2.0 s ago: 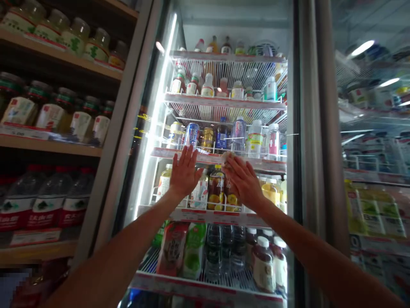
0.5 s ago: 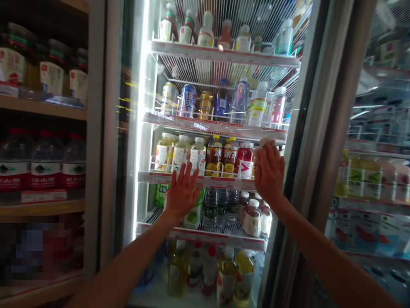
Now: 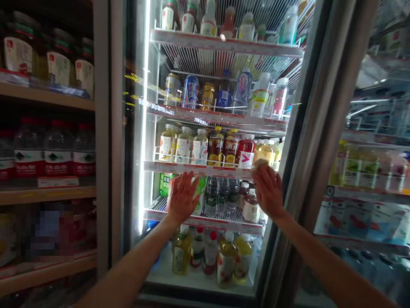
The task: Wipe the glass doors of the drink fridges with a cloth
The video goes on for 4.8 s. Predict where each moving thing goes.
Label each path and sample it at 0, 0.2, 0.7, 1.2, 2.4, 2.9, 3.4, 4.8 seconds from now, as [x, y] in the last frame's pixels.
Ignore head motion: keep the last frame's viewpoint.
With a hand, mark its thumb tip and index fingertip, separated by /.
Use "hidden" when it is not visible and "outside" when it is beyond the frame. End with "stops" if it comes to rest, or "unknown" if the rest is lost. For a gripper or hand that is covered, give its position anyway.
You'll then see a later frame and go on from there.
small beige cloth: [261, 166] [239, 192] [232, 169] [209, 191] [265, 48] outside outside outside
left hand: [199, 193]/[199, 177] [199, 195]/[199, 179] [194, 203]/[197, 187] [188, 212]/[192, 196] [229, 73]/[228, 53] outside outside outside
right hand: [255, 189]/[251, 176] [247, 204]/[238, 195] [226, 197]/[219, 185] [215, 210]/[204, 201] [264, 62]/[263, 47] [270, 19]/outside outside outside

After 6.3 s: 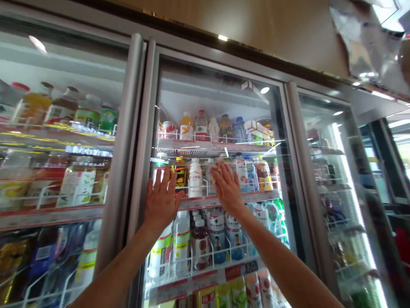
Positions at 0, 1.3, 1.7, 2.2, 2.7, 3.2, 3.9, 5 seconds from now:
small beige cloth: [218, 167] [272, 166] [246, 181] [251, 177] [259, 201] [235, 211] [277, 211] [246, 220]
left hand: [182, 191]/[178, 172] [193, 198]/[187, 179] [191, 205]/[186, 186] [183, 225]/[184, 207] [184, 226]/[186, 209] [184, 227]/[186, 210] unknown
right hand: [224, 180]/[220, 167] [266, 178]/[263, 167] [246, 190]/[244, 176] [238, 195]/[239, 179] [254, 216]/[255, 201] [245, 227]/[241, 212] [265, 228]/[268, 213] [254, 238]/[252, 216]

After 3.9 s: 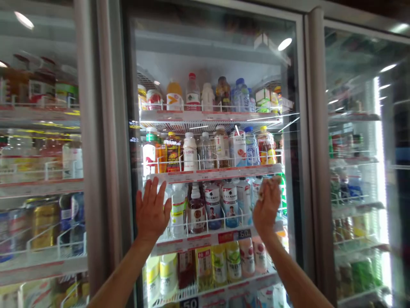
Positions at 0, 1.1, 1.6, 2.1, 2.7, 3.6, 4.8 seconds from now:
small beige cloth: [270, 183] [231, 192] [188, 178] [193, 177] [173, 172] [214, 183] [191, 175]
right hand: [255, 200]/[259, 185] [238, 209]/[239, 188] [264, 185]/[269, 170] [261, 186]/[265, 171] stops

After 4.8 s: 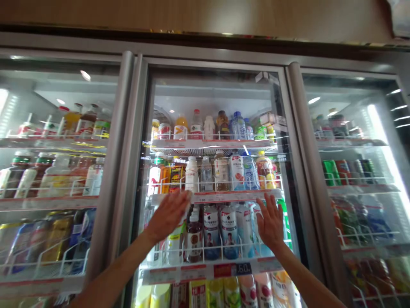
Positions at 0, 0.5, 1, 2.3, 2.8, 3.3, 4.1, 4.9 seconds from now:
small beige cloth: [187, 198] [185, 176] [243, 197] [265, 174] [187, 138] [150, 147] [175, 166] [173, 216]
left hand: [181, 209]/[189, 198] [189, 196]/[194, 182] [233, 198]/[242, 190] [262, 188]/[268, 179] [208, 152]/[205, 141] [174, 156]/[168, 146] [189, 184]/[190, 171] [183, 237]/[189, 222]
right hand: [259, 213]/[258, 199] [259, 213]/[258, 199] [259, 212]/[259, 198] [299, 207]/[300, 189] [267, 184]/[267, 169] [246, 174]/[246, 161] [248, 176]/[248, 163] [243, 202]/[244, 187]

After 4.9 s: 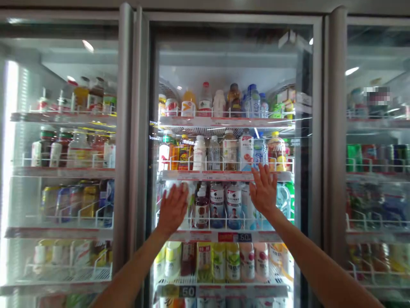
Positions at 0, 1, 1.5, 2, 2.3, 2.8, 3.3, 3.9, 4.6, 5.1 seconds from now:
small beige cloth: [182, 189] [202, 230] [218, 202] [186, 211] [263, 198] [287, 206] [270, 204] [233, 236] [242, 200] [184, 188]
left hand: [191, 207]/[196, 196] [194, 232]/[206, 228] [220, 219]/[214, 199] [190, 224]/[183, 203] [187, 220]/[184, 204] [189, 219]/[185, 204] [188, 218]/[185, 204] [236, 254]/[237, 249] [184, 227]/[183, 211] [156, 250]/[154, 232]
right hand: [250, 182]/[253, 167] [240, 211]/[235, 195] [224, 229]/[218, 213] [189, 223]/[189, 212] [257, 203]/[259, 193] [266, 218]/[270, 204] [266, 224]/[262, 210] [237, 249]/[233, 237] [237, 219]/[231, 205] [184, 224]/[174, 211]

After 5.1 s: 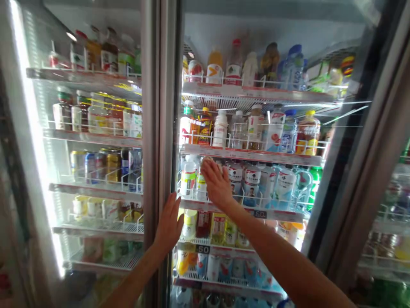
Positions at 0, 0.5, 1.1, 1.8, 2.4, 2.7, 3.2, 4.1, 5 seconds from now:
small beige cloth: [207, 163] [176, 208] [230, 188] [267, 206] [331, 181] [327, 178] [290, 164] [251, 181] [223, 181]
left hand: [181, 215]/[181, 199] [169, 221]/[169, 204] [207, 208]/[209, 193] [220, 205]/[221, 192] [230, 196]/[232, 182] [228, 197]/[231, 183] unknown
right hand: [207, 195]/[198, 183] [186, 220]/[174, 211] [238, 207]/[227, 199] [277, 209]/[265, 201] [309, 198]/[316, 184] [300, 196]/[308, 183] [281, 185]/[281, 171] [259, 190]/[252, 177] [227, 203]/[223, 187]

